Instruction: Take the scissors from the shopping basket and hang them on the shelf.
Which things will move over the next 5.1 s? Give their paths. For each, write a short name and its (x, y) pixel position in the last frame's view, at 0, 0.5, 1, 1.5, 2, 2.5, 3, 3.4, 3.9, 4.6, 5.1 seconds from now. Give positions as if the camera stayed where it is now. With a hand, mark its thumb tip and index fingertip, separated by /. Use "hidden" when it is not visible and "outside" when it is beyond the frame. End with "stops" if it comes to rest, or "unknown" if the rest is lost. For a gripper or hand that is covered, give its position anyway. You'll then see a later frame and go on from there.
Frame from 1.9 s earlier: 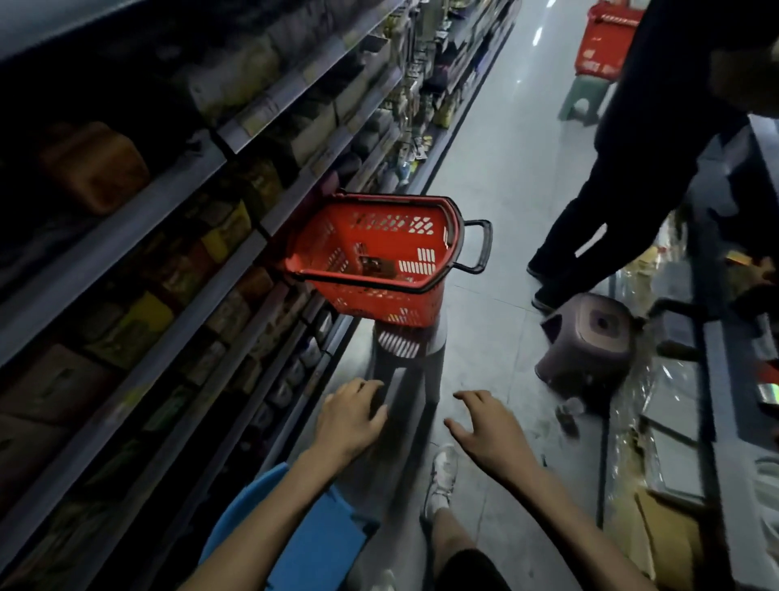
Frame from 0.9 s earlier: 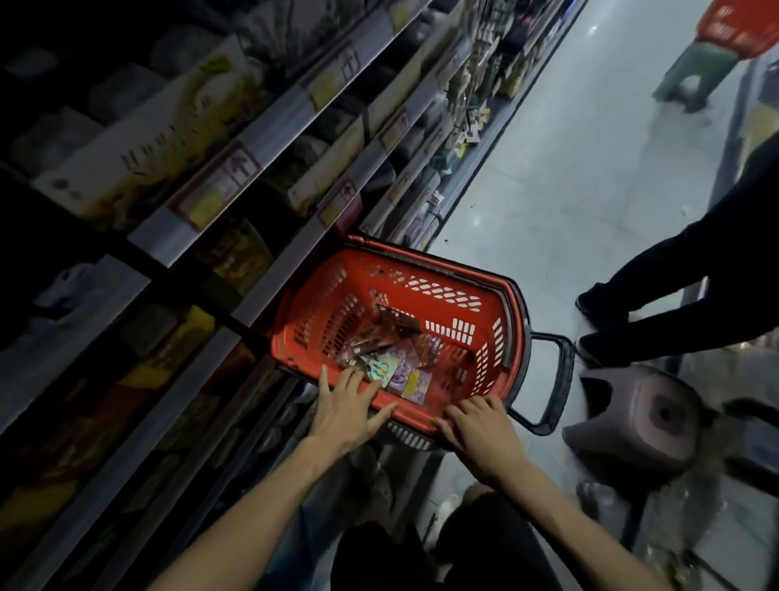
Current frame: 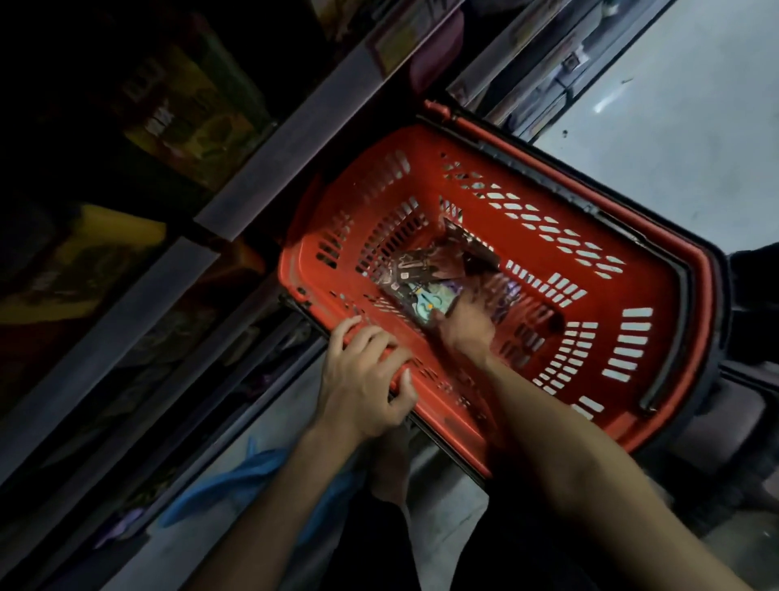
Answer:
teal scissors pack: (417, 292) (417, 292) (417, 282) (423, 289) (450, 316) (435, 327) (413, 305) (433, 340) (435, 349) outside hidden
pink scissors pack: (466, 253) (466, 253) (464, 254) (446, 269) (477, 272) (468, 286) (449, 267) (471, 276) (556, 381) outside hidden
left hand: (405, 369)/(404, 356) (402, 372)/(406, 359) (402, 368)/(409, 356) (402, 374)/(408, 356) (436, 330)/(417, 351) (456, 303)/(475, 307) (438, 292)/(412, 279) (471, 350)/(458, 311) (433, 338)/(445, 345) outside unknown
right hand: (435, 313)/(473, 288) (462, 285)/(470, 274) (437, 263)/(441, 267) (456, 287)/(460, 274) (491, 314)/(509, 302) (499, 345)/(497, 319) (540, 333)/(535, 322) (468, 321)/(512, 256) (568, 412)/(598, 364) unknown

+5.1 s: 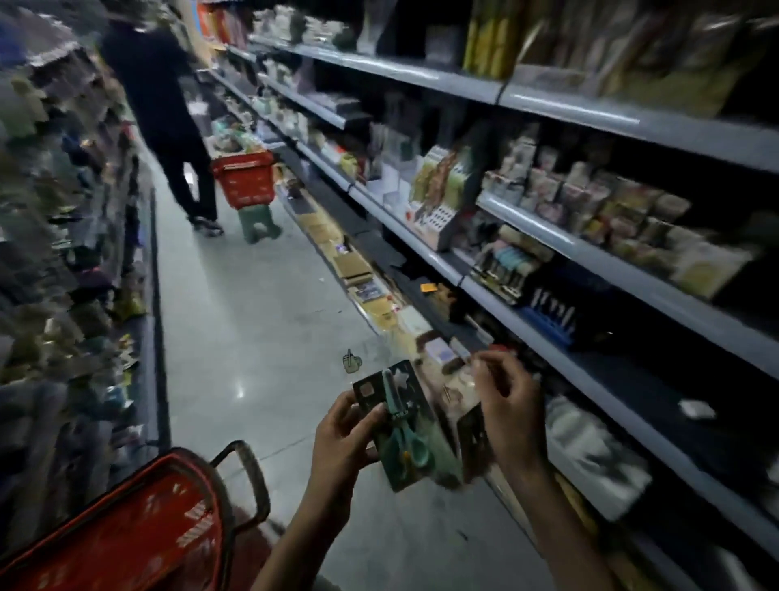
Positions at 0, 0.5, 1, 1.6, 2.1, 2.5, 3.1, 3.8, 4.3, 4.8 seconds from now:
teal scissors pack: (397, 422) outside hidden hidden hidden hidden hidden hidden hidden hidden
pink scissors pack: (469, 429) outside hidden hidden hidden hidden hidden hidden hidden hidden
left hand: (382, 409)/(382, 391) (680, 556)/(693, 547) unknown
right hand: (477, 359)/(470, 363) outside unknown

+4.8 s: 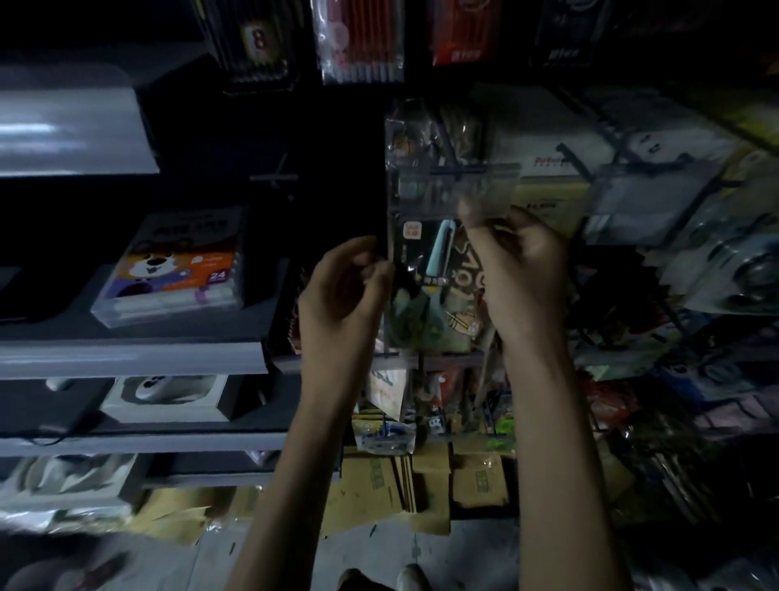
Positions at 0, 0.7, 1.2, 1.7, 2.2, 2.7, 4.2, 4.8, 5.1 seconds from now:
teal scissors pack: (428, 274) (443, 268) (436, 255) (431, 219) (434, 212) (431, 205) (414, 236) stops
pink scissors pack: (475, 323) (494, 391) (462, 371) hidden hidden hidden (442, 422) (433, 398) (499, 356)
left hand: (382, 270)/(381, 248) (395, 297)/(396, 285) (403, 300)/(398, 295) (404, 271)/(402, 271) (403, 264)/(400, 265) (399, 252)/(396, 253) (404, 498)/(412, 474) (400, 400)/(405, 394) (390, 268)/(384, 241)
right hand: (472, 205)/(466, 216) (463, 278)/(473, 300) (456, 278)/(468, 293) (446, 247)/(465, 273) (431, 248)/(458, 260) (433, 245)/(463, 251) (493, 331)/(452, 348) (453, 320)/(450, 317) (510, 278)/(507, 277)

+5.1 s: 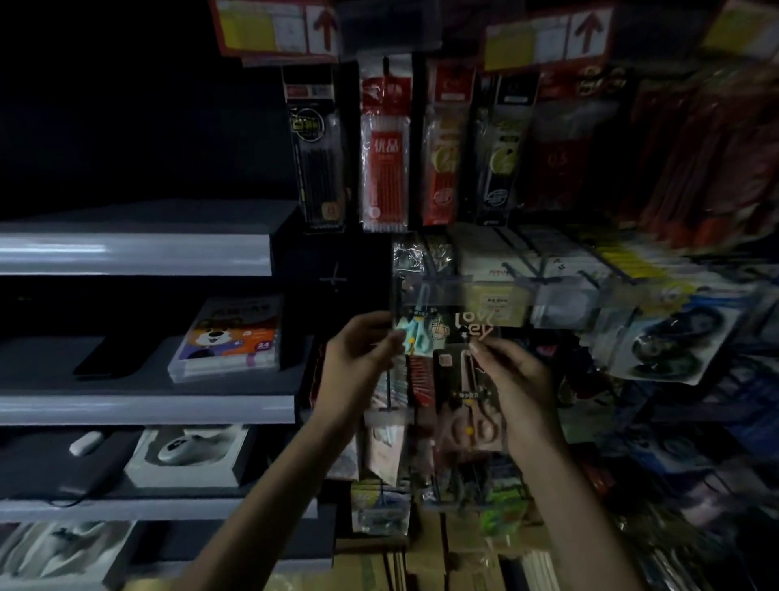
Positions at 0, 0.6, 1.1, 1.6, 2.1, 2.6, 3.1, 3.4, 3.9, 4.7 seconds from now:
pink scissors pack: (470, 396) (440, 370) (435, 364) (433, 346) (426, 345) (423, 345) (422, 337) (423, 330) (423, 310) (422, 302)
left hand: (398, 334)/(394, 318) (401, 297)/(410, 303) (403, 272)/(415, 273) (392, 275)/(411, 274) (396, 313)/(405, 306) (406, 358)/(409, 360) (406, 353)/(403, 362) (407, 352)/(404, 363) (405, 329)/(404, 336) (406, 323)/(411, 328)
right hand: (474, 343)/(472, 343) (451, 325)/(447, 324) (447, 313)/(446, 311) (444, 294)/(440, 298) (440, 301)/(441, 300) (439, 305)/(440, 307) (436, 350)/(445, 345) (435, 347)/(448, 344) (431, 321)/(445, 324) (432, 323)/(435, 314)

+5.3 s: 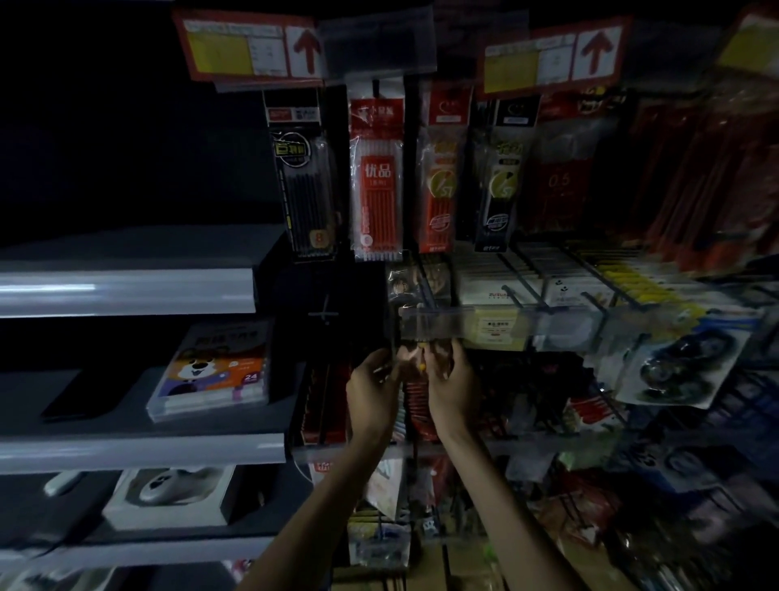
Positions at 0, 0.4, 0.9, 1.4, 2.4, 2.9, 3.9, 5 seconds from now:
left hand: (405, 357)/(401, 355) (403, 367)/(387, 358) (372, 496)/(363, 471) outside unknown
right hand: (428, 346)/(439, 336) (436, 367)/(451, 351) (406, 471)/(411, 437) outside unknown

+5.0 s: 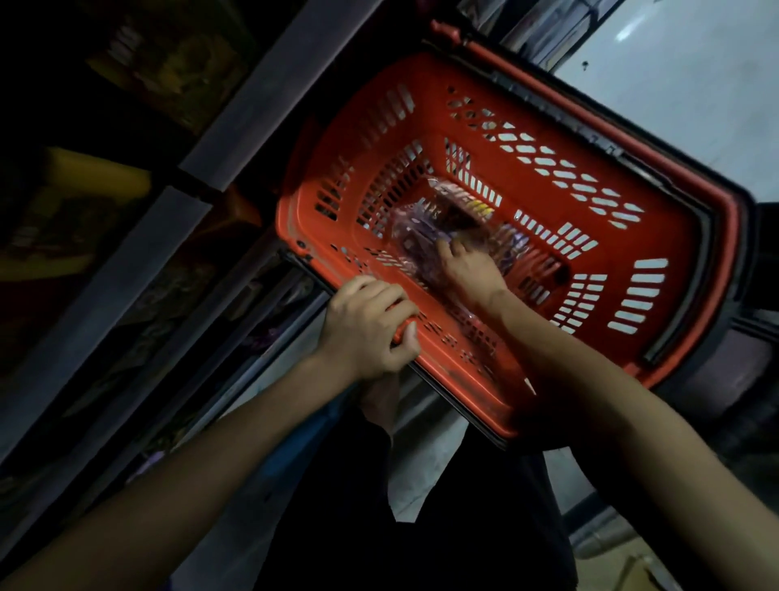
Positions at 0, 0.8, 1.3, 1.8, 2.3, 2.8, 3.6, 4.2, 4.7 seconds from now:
purple scissors pack: (432, 238) (448, 228) (448, 281) (455, 253) (669, 486) outside outside outside hidden
purple scissors pack: (438, 252) (466, 244) (515, 299) (626, 376) outside hidden hidden hidden hidden
left hand: (411, 318)/(409, 311) (483, 246)/(493, 260) (515, 302)/(503, 272) (469, 238)/(479, 232) (706, 491)/(715, 457) unknown
right hand: (455, 270)/(452, 244) (468, 334)/(466, 287) (540, 223)/(560, 204) (728, 276)/(689, 278) outside unknown

